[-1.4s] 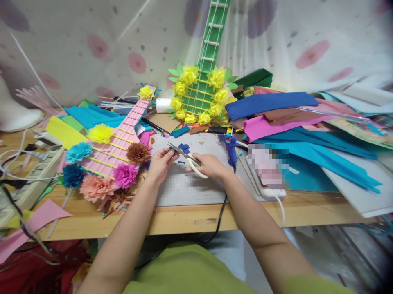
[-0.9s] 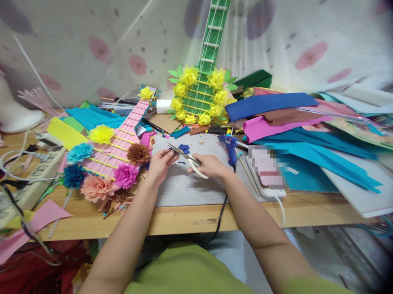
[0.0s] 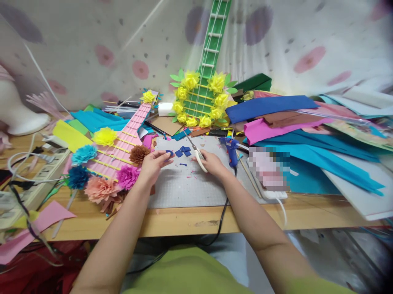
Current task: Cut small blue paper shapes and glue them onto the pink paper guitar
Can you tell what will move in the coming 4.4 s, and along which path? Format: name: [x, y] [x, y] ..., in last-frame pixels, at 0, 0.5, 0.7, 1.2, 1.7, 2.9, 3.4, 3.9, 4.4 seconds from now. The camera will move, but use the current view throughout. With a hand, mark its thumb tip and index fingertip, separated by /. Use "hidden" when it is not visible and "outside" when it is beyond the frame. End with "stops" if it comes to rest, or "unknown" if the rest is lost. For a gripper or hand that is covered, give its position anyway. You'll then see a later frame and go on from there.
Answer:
white-handled scissors: [196, 150] [201, 149] [201, 149] [200, 149] [199, 150] [201, 148] [199, 145] [202, 144] [198, 146]
small blue paper piece: [170, 154] [124, 133] [125, 135] [126, 137] [127, 138] [130, 138] stops
small blue paper piece: hidden hidden hidden hidden hidden hidden [178, 153] [185, 156] [184, 159]
left hand: [172, 153]/[167, 153] [127, 133]/[124, 133] [130, 138]/[126, 137] [129, 139]/[125, 132] [126, 142]/[125, 136] [178, 155]/[177, 151] [177, 154]/[178, 150] [180, 159]/[185, 149] [185, 157]/[179, 152]
right hand: [193, 158]/[197, 159] [197, 153]/[200, 155] [197, 153]/[200, 156] [196, 154]/[199, 157] [196, 155]/[200, 157] [196, 151]/[201, 154] [191, 149]/[193, 155] [188, 156]/[195, 155] [186, 159]/[192, 156]

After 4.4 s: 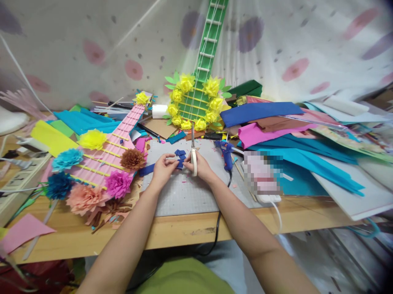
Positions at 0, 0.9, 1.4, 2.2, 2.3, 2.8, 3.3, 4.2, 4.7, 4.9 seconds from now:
white-handled scissors: [193, 150] [184, 159] [177, 161] [180, 163] [180, 162] [185, 163] [187, 165] [190, 159] stops
small blue paper piece: [180, 163] [166, 152] [166, 149] [167, 151] [167, 151] [169, 154] [171, 155] [178, 161] stops
left hand: [181, 162]/[174, 157] [168, 154]/[161, 157] [167, 154]/[165, 154] [168, 155]/[163, 156] [168, 155]/[162, 157] [170, 156]/[160, 156] [171, 157]/[160, 156] [178, 161]/[168, 157] [180, 165]/[170, 160] [181, 166]/[172, 161]
right hand: [182, 164]/[187, 160] [179, 167]/[186, 164] [172, 171]/[182, 167] [176, 171]/[183, 170] [177, 172]/[183, 171] [182, 174]/[186, 174] [186, 175]/[187, 175] [182, 158]/[182, 163] [181, 166]/[180, 163] [182, 167]/[181, 164]

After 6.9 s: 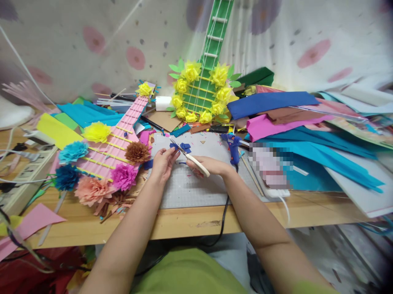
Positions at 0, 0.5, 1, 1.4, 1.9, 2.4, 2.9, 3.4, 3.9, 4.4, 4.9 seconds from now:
white-handled scissors: [187, 156] [189, 156] [193, 158] [196, 159] [197, 161] [197, 161] [198, 160] [199, 148] [193, 146] stops
small blue paper piece: [174, 146] [174, 147] [176, 149] [178, 152] [178, 154] [177, 154] [178, 155] [172, 150] [165, 144] [110, 129] [117, 125]
left hand: [174, 149]/[166, 150] [174, 149]/[168, 151] [176, 152]/[167, 151] [179, 153]/[167, 151] [180, 154]/[167, 152] [178, 155]/[168, 152] [178, 156]/[169, 153] [174, 150]/[163, 150] [167, 145]/[154, 144] [111, 130]/[99, 122] [122, 127]/[108, 121]
right hand: [184, 164]/[193, 169] [185, 166]/[194, 168] [191, 167]/[197, 168] [195, 168]/[200, 168] [197, 168]/[202, 170] [197, 168]/[203, 171] [199, 167]/[206, 169] [194, 155]/[198, 156] [188, 152]/[194, 155] stops

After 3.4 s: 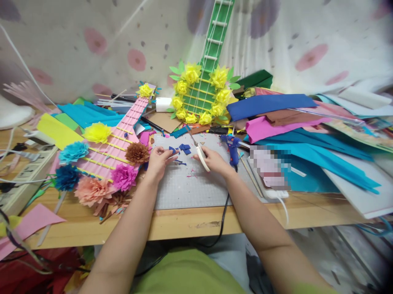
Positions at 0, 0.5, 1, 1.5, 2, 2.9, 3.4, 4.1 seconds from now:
white-handled scissors: [198, 149] [193, 147] [195, 146] [195, 147] [194, 146] [203, 143] stops
small blue paper piece: [173, 151] [165, 145] [110, 130] [117, 125] [121, 126] stops
left hand: [174, 151]/[163, 150] [167, 146]/[155, 144] [112, 131]/[100, 122] [123, 127]/[109, 121] [123, 128]/[114, 120] [186, 150]/[191, 146] [182, 146]/[187, 142] [189, 155]/[181, 149]
right hand: [194, 156]/[198, 156] [188, 153]/[194, 156] [191, 153]/[195, 155] [191, 152]/[196, 156] [190, 153]/[196, 156] [198, 147]/[202, 150] [199, 147]/[203, 151] [189, 151]/[198, 147]

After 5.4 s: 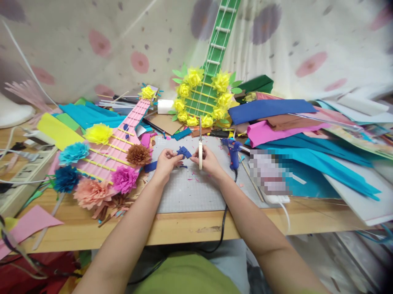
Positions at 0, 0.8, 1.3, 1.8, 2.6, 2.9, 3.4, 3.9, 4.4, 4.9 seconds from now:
white-handled scissors: [200, 145] [185, 158] [186, 158] [188, 158] [187, 159] [187, 158] [190, 161] [193, 162] [194, 164] [196, 166]
small blue paper piece: [187, 154] [171, 147] [173, 148] [174, 149] [174, 149] [174, 148] [174, 151] [177, 157] [177, 161] [176, 162]
left hand: [184, 156]/[172, 155] [174, 148]/[169, 150] [175, 150]/[166, 150] [177, 150]/[166, 149] [176, 150]/[164, 149] [175, 149]/[164, 148] [176, 152]/[162, 148] [176, 156]/[163, 150] [177, 160]/[163, 151] [178, 163]/[166, 152]
right hand: [189, 158]/[196, 153] [181, 170]/[188, 164] [184, 169]/[191, 166] [186, 170]/[193, 167] [186, 172]/[193, 167] [186, 171]/[192, 167] [189, 173]/[196, 168] [193, 174]/[198, 170] [194, 176]/[199, 171] [195, 176]/[197, 172]

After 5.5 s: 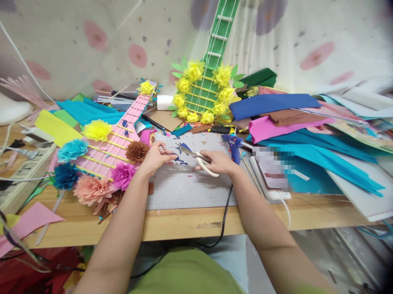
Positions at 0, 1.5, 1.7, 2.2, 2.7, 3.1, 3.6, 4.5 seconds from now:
white-handled scissors: [197, 158] [196, 151] [203, 145] [204, 142] [205, 142] [193, 154] [189, 157] [191, 158]
small blue paper piece: [176, 158] [188, 159] [189, 158] [187, 152] [188, 152] [171, 144] [174, 145] [176, 148]
left hand: [178, 156]/[164, 148] [189, 159]/[177, 152] [190, 162]/[180, 148] [188, 151]/[175, 150] [188, 153]/[175, 150] [175, 144]/[162, 145] [177, 145]/[166, 146] [177, 149]/[166, 148]
right hand: [195, 168]/[200, 162] [189, 158]/[191, 158] [191, 154]/[196, 152] [189, 151]/[196, 150] [189, 150]/[198, 149] [189, 165]/[195, 163] [183, 167]/[188, 167] [189, 166]/[196, 170]

